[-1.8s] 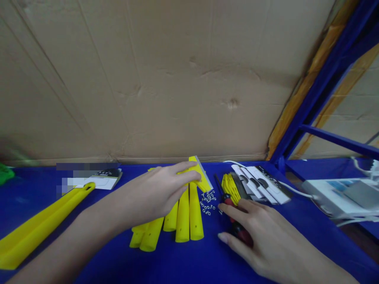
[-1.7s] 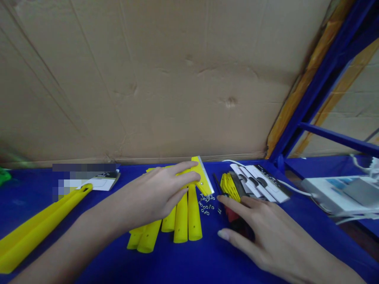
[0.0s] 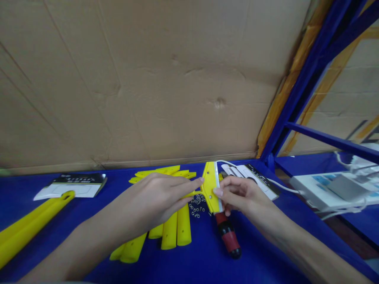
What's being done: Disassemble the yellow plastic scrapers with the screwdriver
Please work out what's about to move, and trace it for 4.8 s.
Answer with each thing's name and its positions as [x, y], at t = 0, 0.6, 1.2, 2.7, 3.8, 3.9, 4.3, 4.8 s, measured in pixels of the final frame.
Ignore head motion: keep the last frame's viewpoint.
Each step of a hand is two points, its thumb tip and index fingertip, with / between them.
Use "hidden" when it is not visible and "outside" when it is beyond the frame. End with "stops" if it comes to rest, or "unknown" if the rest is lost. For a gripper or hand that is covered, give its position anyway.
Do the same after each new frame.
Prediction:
yellow scraper handle: [184, 196] [179, 195] [173, 183] [142, 218] stops
yellow blade cover plate: [210, 187] [215, 185] [227, 170] [153, 189] [199, 189] stops
metal scraper blade: [218, 185] [223, 183] [233, 170] [173, 183] [229, 188] [229, 189] [229, 188] [235, 193]
left hand: [188, 194]/[203, 185] [184, 193]/[201, 184] [184, 183]/[191, 172] [138, 173]/[144, 172] [202, 177]/[200, 168] [205, 176]/[204, 168] [201, 177]/[203, 167] [203, 179]/[204, 169]
right hand: [209, 194]/[218, 196] [212, 191]/[217, 196] [227, 175]/[230, 180] [146, 196]/[162, 195] [239, 184]/[233, 188] [239, 184]/[234, 188] [236, 187]/[234, 194] [252, 210]/[235, 200]

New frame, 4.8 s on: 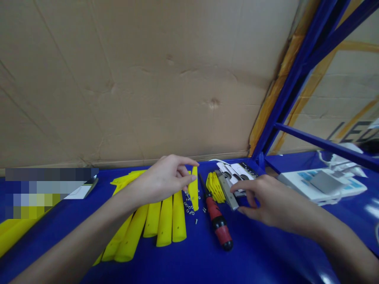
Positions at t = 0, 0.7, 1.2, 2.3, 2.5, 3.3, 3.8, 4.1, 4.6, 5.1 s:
yellow blade cover plate: [194, 189] [195, 189] [201, 190] [218, 185] [215, 185] [212, 185] hidden hidden hidden hidden
metal scraper blade: [228, 191] [224, 188] [224, 187] [223, 181] [223, 181] [223, 181] hidden hidden hidden hidden
yellow plastic scraper: [30, 222] [30, 222] [30, 222] [30, 222] [30, 222] [30, 222] [30, 222] [30, 222] [30, 222] outside
left hand: [197, 177]/[199, 167] [197, 176]/[199, 168] [203, 176]/[204, 168] [220, 174]/[221, 174] [206, 177]/[212, 175] [205, 187]/[210, 182] [165, 181]/[170, 185] [126, 190]/[121, 196] [95, 203]/[95, 209] [50, 217]/[60, 202]
right hand: [243, 206]/[228, 197] [237, 200]/[225, 196] [234, 201]/[225, 195] [240, 182]/[234, 185] [231, 193]/[230, 199] [226, 193]/[219, 190] [198, 195]/[197, 205] [171, 204]/[171, 212] [115, 222]/[120, 233] [116, 221]/[123, 233]

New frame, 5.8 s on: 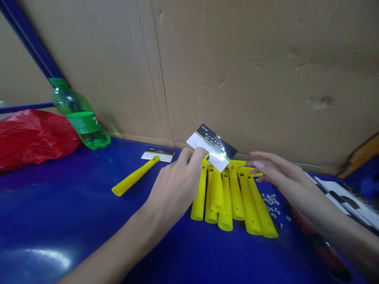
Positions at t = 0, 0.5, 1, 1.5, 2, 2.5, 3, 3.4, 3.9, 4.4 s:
yellow plastic scraper: [191, 177] [271, 168] [313, 179] [328, 173] [365, 184] [357, 182] [364, 175] [368, 170] outside outside
black and white packaging card: [212, 148] [295, 177] [311, 188] [284, 176] [292, 184] [292, 178] [297, 171] [288, 166] [371, 187] [354, 196]
left hand: [196, 164]/[200, 159] [274, 177]/[296, 161] [292, 204]/[327, 176] [282, 198]/[287, 161] [295, 204]/[294, 165] [291, 200]/[299, 161] [269, 180]/[317, 163] [297, 189]/[291, 148] outside/[362, 175] outside/[347, 185]
right hand: [251, 161]/[247, 155] [306, 170]/[293, 169] [350, 184]/[323, 176] [351, 179]/[331, 178] outside outside unknown

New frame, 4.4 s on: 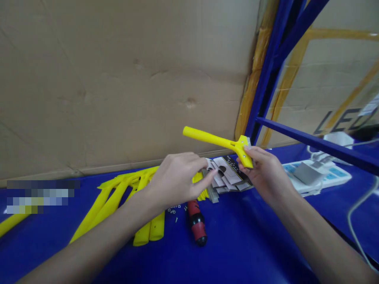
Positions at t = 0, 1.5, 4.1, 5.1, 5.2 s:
red and black screwdriver: [195, 217] [196, 198] [191, 145] [193, 152] [195, 152]
yellow plastic scraper: [219, 142] [138, 190] [129, 191] stops
left hand: [215, 172]/[207, 169] [148, 191]/[150, 180] [154, 195]/[158, 195] stops
right hand: [240, 146]/[243, 150] [191, 202]/[187, 197] [166, 157]/[196, 139] [189, 153]/[189, 148] [190, 146]/[193, 149]

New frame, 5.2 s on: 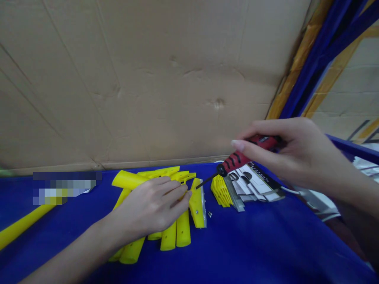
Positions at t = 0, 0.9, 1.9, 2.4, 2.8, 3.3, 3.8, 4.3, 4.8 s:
right hand: [237, 150]/[237, 152] [237, 149]/[227, 130] [235, 156]/[233, 138] [235, 153]/[232, 138] [237, 151]/[234, 146] [236, 153]/[232, 147] [236, 151]/[225, 133] [235, 149]/[227, 121] [234, 152]/[230, 142]

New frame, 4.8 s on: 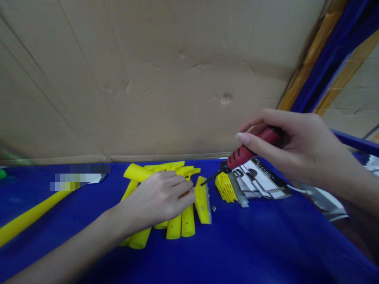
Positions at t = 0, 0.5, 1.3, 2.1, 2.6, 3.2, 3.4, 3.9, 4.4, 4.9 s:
red and black screwdriver: [245, 153] [240, 149] [241, 145] [250, 151] [249, 152] [250, 156] [251, 155] [225, 184] [245, 155] [254, 176]
yellow plastic scraper: [168, 185] [168, 185] [168, 184] [167, 183] [168, 183] [167, 186] [163, 185] [156, 178] [159, 200] [164, 236]
left hand: [192, 192]/[188, 196] [195, 194]/[190, 199] [194, 192]/[190, 197] [192, 187]/[189, 188] [191, 187]/[188, 190] [181, 182]/[197, 179] [182, 182]/[195, 177] [169, 175]/[172, 181] unknown
right hand: [241, 144]/[237, 134] [239, 147]/[236, 138] [236, 149]/[235, 133] [247, 139]/[252, 136] [245, 140]/[251, 137] [232, 141]/[250, 145] [244, 147]/[246, 132] [221, 166]/[228, 175] [241, 133]/[249, 146] [257, 158]/[265, 167]

